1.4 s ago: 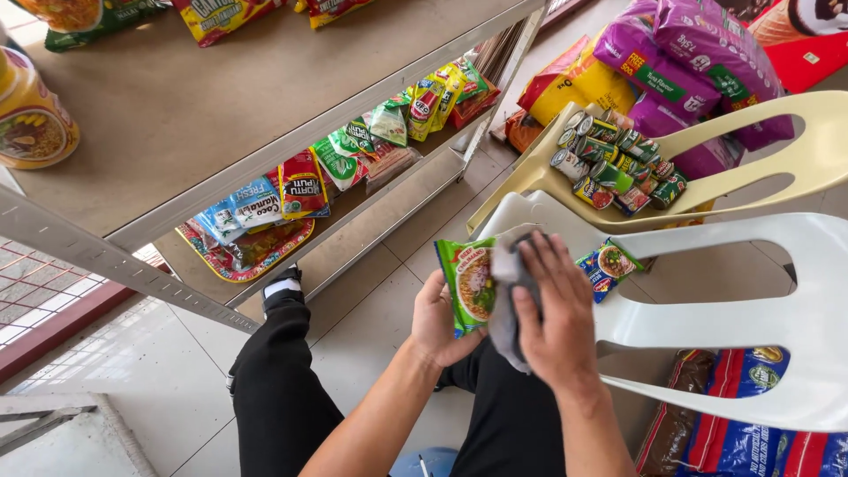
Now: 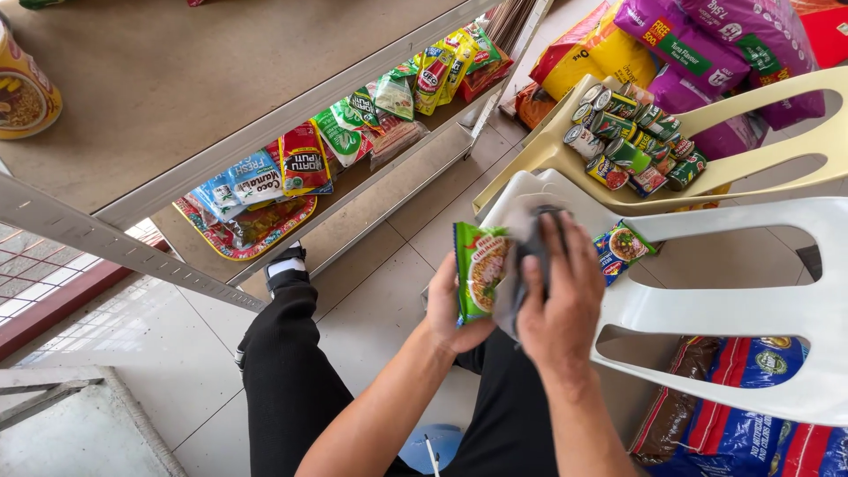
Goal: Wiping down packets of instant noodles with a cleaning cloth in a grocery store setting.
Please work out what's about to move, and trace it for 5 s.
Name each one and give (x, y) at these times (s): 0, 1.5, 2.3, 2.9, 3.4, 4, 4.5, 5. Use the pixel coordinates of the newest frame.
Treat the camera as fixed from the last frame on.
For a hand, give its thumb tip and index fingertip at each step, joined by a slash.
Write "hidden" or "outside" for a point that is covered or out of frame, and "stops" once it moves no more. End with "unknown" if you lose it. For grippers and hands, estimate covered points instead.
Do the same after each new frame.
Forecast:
green and blue instant noodle packet: (488, 272) (478, 264) (459, 244) (444, 257) (448, 266) (506, 224) (440, 258) (462, 247)
grey and white cleaning cloth: (530, 262) (516, 258) (455, 271) (491, 254) (485, 242) (462, 260) (485, 255) (549, 263)
left hand: (458, 246)/(512, 228) (452, 237)/(496, 235) (412, 233)/(464, 222) (407, 235)/(462, 222) (430, 242)/(482, 228) (430, 244)/(475, 232) (404, 227)/(473, 213) (389, 223)/(472, 198)
right hand: (527, 263)/(544, 223) (522, 252)/(531, 214) (456, 299)/(463, 248) (497, 255)/(508, 214) (487, 249)/(495, 209) (459, 285)/(465, 237) (489, 272)/(500, 232) (564, 261)/(576, 236)

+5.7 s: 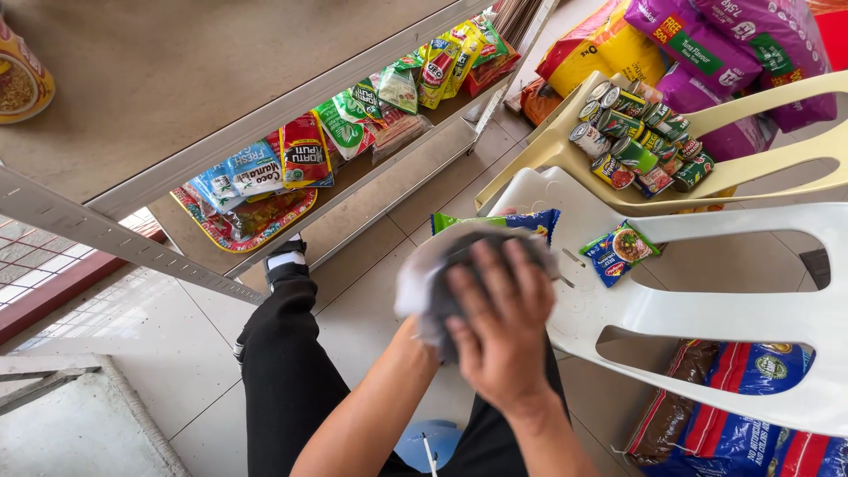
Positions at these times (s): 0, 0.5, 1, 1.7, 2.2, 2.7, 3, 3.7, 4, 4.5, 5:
green and blue instant noodle packet: (497, 232) (527, 222) (517, 226) (502, 249) (521, 239) (477, 256) (476, 250) (483, 251) (476, 250) (473, 250) (515, 239)
grey and white cleaning cloth: (457, 281) (479, 258) (469, 260) (427, 302) (457, 275) (491, 260) (518, 282) (562, 287) (514, 301) (504, 305) (476, 295)
left hand: (429, 230)/(497, 217) (452, 234)/(503, 231) (458, 238)/(499, 227) (461, 246)/(500, 231) (460, 239)/(502, 229) (460, 236)/(504, 228) (433, 220)/(496, 204) (417, 220)/(497, 205) (411, 228)/(485, 215) (404, 222)/(491, 203) (453, 244)/(505, 240)
right hand: (454, 315)/(459, 268) (473, 274)/(499, 224) (462, 278)/(487, 230) (414, 340)/(409, 296) (452, 298)/(461, 249) (489, 284)/(505, 238) (528, 282)/(543, 244) (579, 283)/(603, 249) (527, 300)/(545, 262) (516, 308)/(526, 269) (475, 322)/(478, 275)

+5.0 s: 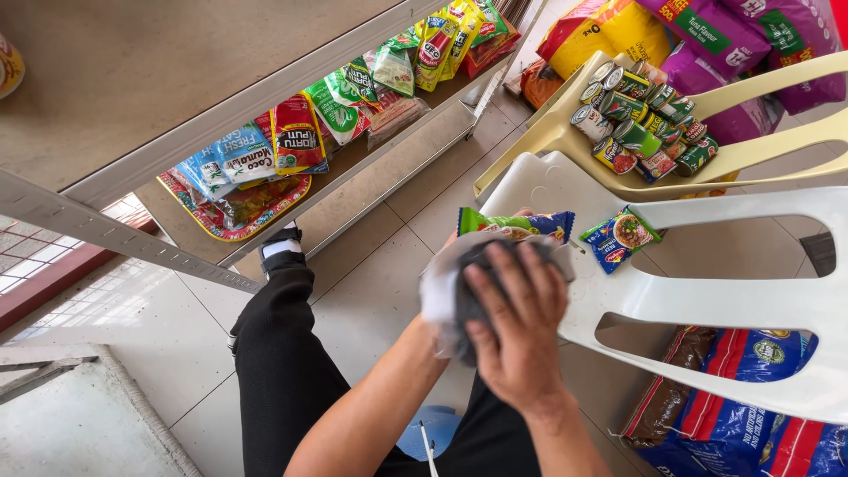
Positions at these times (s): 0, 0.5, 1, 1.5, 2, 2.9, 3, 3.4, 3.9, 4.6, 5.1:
green and blue instant noodle packet: (514, 228) (504, 238) (505, 226) (525, 236) (504, 228) (472, 268) (514, 234) (481, 256) (466, 249) (517, 231) (474, 259)
grey and white cleaning cloth: (473, 289) (449, 300) (449, 279) (445, 277) (452, 271) (506, 265) (443, 280) (512, 267) (506, 266) (459, 266) (512, 254)
left hand: (449, 233)/(504, 229) (469, 238)/(503, 220) (463, 227)/(505, 229) (442, 233)/(485, 223) (447, 217)/(498, 211) (456, 227)/(507, 229) (462, 250)/(492, 231) (455, 224)/(505, 223) (439, 224)/(486, 216) (460, 249)/(499, 247) (455, 229)/(504, 226)
right hand: (472, 317)/(476, 267) (430, 334)/(427, 284) (441, 306)/(441, 251) (436, 307)/(439, 252) (444, 304)/(456, 250) (512, 269)/(528, 225) (443, 316)/(447, 260) (528, 254)/(533, 221) (520, 257)/(527, 223) (462, 285)/(473, 234) (521, 259)/(535, 220)

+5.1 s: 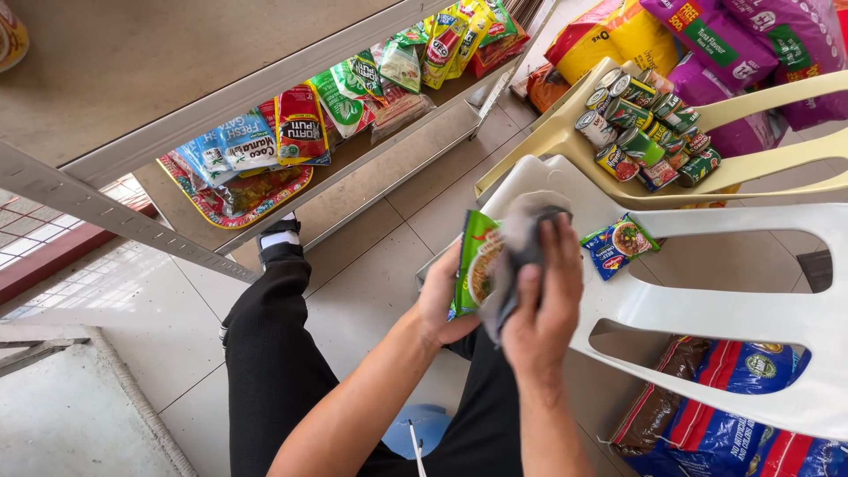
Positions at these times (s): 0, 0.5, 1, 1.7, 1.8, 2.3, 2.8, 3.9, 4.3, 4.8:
green and blue instant noodle packet: (482, 262) (493, 259) (495, 267) (463, 250) (460, 270) (502, 214) (480, 236) (518, 261) (501, 266) (482, 248)
grey and white cleaning cloth: (523, 258) (528, 269) (520, 278) (522, 262) (510, 248) (457, 287) (548, 266) (606, 283) (551, 262) (508, 270)
left hand: (464, 231)/(514, 230) (460, 232)/(508, 230) (479, 241)/(508, 220) (443, 226)/(500, 217) (454, 240)/(506, 233) (446, 211)/(509, 230) (431, 212)/(500, 206) (496, 260)/(479, 215) (468, 253)/(509, 224) (429, 216)/(508, 224)
right hand: (532, 264)/(548, 225) (545, 253)/(552, 226) (532, 274)/(548, 236) (527, 266)/(537, 224) (506, 261)/(517, 216) (462, 321)/(453, 276) (570, 263)/(572, 227) (658, 275)/(616, 229) (560, 274)/(577, 236) (514, 288)/(522, 247)

